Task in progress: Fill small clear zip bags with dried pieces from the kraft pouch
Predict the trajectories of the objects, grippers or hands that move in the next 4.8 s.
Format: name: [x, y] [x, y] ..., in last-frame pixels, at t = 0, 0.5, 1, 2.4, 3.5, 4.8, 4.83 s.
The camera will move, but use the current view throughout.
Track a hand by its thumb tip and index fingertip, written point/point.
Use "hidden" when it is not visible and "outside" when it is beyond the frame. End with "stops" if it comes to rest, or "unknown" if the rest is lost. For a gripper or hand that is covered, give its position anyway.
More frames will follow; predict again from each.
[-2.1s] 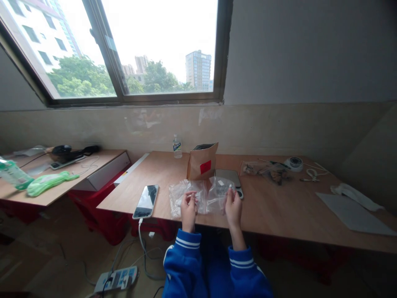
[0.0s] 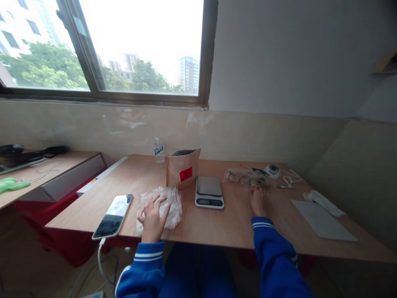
clear zip bag of mixed brown dried pieces: [256, 183] [237, 226] [206, 220] [199, 212] [211, 212] [170, 196] [170, 196]
left hand: [167, 205]/[167, 199] [203, 215]/[200, 198] [203, 210]/[201, 211] [202, 214]/[203, 220] [200, 211]/[213, 208] [171, 198]/[172, 194] [171, 199]/[172, 194]
right hand: [251, 190]/[248, 193] [256, 205]/[253, 204] [213, 210]/[214, 207] [204, 216]/[201, 217] [230, 212]/[230, 211] [165, 192]/[162, 186] [166, 192]/[162, 187]

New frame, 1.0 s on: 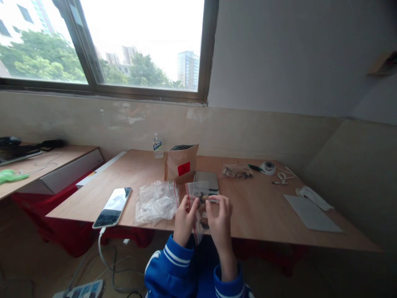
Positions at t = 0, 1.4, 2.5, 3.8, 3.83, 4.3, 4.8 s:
clear zip bag of mixed brown dried pieces: [201, 210] [195, 202] [207, 204] [167, 189] stops
left hand: [198, 201]/[197, 203] [198, 205]/[198, 210] [196, 202]/[209, 201] [169, 192]/[170, 187] [169, 192]/[170, 187] [168, 193]/[169, 186] [165, 191]/[166, 187]
right hand: [208, 202]/[209, 198] [200, 207]/[197, 208] [224, 203]/[224, 203] [163, 185]/[160, 180] [163, 185]/[160, 180] [166, 188]/[163, 183] [165, 187]/[163, 182]

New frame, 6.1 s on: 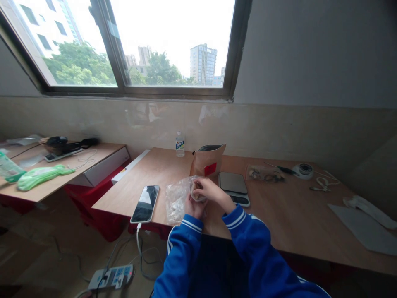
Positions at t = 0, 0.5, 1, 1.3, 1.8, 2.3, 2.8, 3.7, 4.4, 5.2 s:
clump of brown dried pieces: hidden hidden hidden [196, 185] [197, 187] [199, 186] [211, 168] [214, 146] hidden hidden

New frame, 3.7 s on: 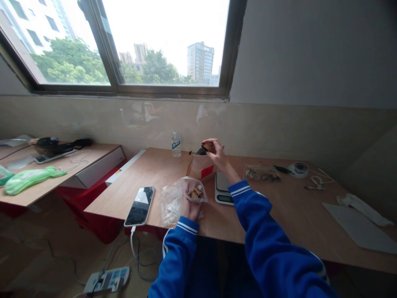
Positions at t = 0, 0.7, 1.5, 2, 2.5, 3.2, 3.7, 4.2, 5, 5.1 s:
clump of dark dried pieces: hidden hidden hidden hidden [201, 193] [202, 191] [203, 184] [209, 179] [218, 151] [215, 144]
left hand: [188, 191]/[189, 183] [188, 190]/[189, 183] [185, 191]/[190, 184] [190, 196]/[192, 186] [193, 197]/[192, 185] [195, 196]/[194, 184] stops
right hand: [208, 152]/[204, 144] [205, 154]/[200, 155] [195, 204]/[186, 195] [190, 203]/[189, 194] [192, 198]/[191, 192] [197, 193]/[191, 188] [199, 186]/[199, 181] [205, 180]/[209, 176] [218, 152]/[222, 147] [213, 145]/[216, 137]

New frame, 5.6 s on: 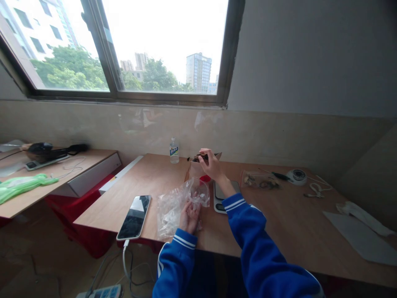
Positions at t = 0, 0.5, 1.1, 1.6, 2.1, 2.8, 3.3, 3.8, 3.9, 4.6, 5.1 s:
clear zip bag of mixed brown dried pieces: [197, 195] [197, 193] [213, 201] [212, 208] [184, 209] [184, 209] hidden hidden hidden hidden hidden
clear zip bag of pale round pieces: [252, 180] [252, 180] [252, 180] [252, 180] [252, 180] [258, 186] [243, 223] [224, 209] [223, 209] [214, 222] [218, 224]
left hand: [193, 201]/[191, 192] [193, 201]/[191, 192] [204, 208]/[203, 199] [203, 193]/[203, 196] [172, 196]/[170, 195] [192, 210]/[193, 202] [228, 224]/[226, 208] [233, 230]/[232, 223] [237, 236]/[237, 225] [225, 226]/[228, 230] [226, 229]/[225, 236]
right hand: [201, 157]/[201, 153] [206, 161]/[201, 159] [220, 185]/[220, 186] [222, 192]/[216, 198] [251, 186]/[250, 177] [259, 185]/[259, 183] [259, 208]/[255, 206] [229, 217]/[229, 214] [231, 218]/[228, 214] [228, 229]/[222, 228] [229, 233]/[224, 232]

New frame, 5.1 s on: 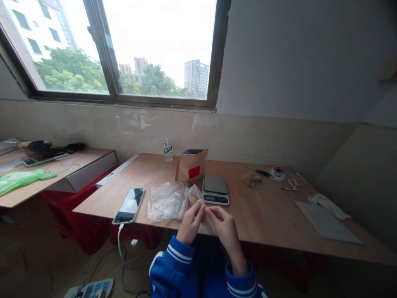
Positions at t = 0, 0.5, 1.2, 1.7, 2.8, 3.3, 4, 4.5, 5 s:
clear zip bag of pale round pieces: [198, 204] [198, 207] [199, 207] [216, 211] [184, 187] stops
left hand: [205, 208]/[205, 214] [204, 209]/[203, 217] [204, 207]/[204, 215] [196, 206]/[195, 217] [177, 187]/[182, 183] [178, 189]/[183, 185] stops
right hand: [207, 210]/[204, 212] [207, 212]/[203, 213] [208, 209]/[205, 212] [238, 205]/[236, 207] [202, 187]/[195, 185] [177, 189]/[177, 187] [183, 188]/[181, 183] [187, 189]/[180, 185] [184, 193]/[185, 188]

